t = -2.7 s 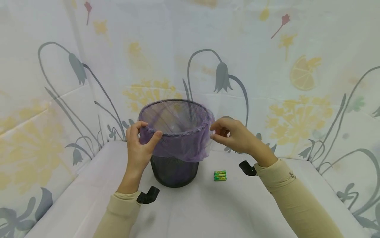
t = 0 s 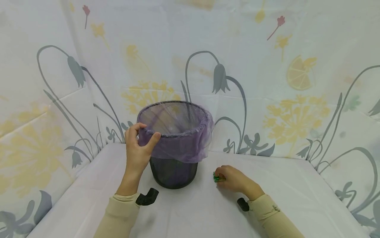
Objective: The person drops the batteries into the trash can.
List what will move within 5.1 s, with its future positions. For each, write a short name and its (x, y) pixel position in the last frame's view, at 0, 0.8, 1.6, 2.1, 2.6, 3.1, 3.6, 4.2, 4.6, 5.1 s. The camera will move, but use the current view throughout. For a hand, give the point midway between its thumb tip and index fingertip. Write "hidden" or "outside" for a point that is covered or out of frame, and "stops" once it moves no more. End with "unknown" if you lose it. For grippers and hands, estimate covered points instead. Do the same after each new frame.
green and yellow battery: (218, 180) (217, 182) (217, 184) (216, 175) (220, 153) (216, 124) (191, 113) (176, 117) (175, 121) (175, 122)
right hand: (218, 180) (216, 184) (217, 187) (217, 178) (219, 155) (214, 127) (190, 116) (175, 120) (174, 124) (175, 124)

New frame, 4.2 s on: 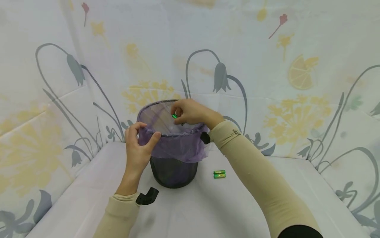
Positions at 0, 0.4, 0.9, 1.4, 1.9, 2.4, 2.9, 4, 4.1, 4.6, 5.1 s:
right hand: (175, 119) (174, 123) (175, 124) (175, 123) (174, 118) (190, 120) (208, 131) (216, 165) (216, 166) (216, 171) (215, 175)

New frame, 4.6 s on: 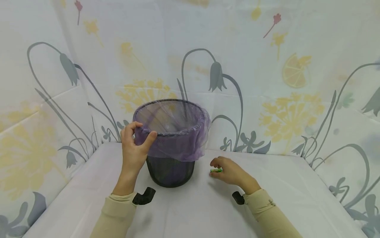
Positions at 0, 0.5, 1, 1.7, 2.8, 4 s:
green and yellow battery: (216, 175) (216, 175) (213, 175) (214, 178) (213, 181) (218, 156)
right hand: (212, 170) (211, 174) (212, 176) (214, 179) (213, 185) (218, 158)

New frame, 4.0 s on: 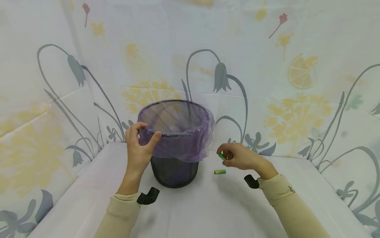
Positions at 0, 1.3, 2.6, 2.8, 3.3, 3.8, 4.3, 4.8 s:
green and yellow battery: (223, 157) (192, 109) (178, 115) (178, 129) hidden hidden hidden hidden
right hand: (222, 159) (193, 111) (178, 115) (177, 116) (177, 115) (202, 109) (216, 132) (215, 160)

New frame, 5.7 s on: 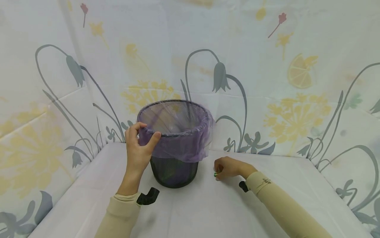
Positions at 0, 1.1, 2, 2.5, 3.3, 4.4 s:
green and yellow battery: (219, 174) (221, 177) (232, 136) (215, 114) (182, 121) (180, 124)
right hand: (218, 175) (219, 177) (229, 137) (211, 115) (179, 123) (179, 126)

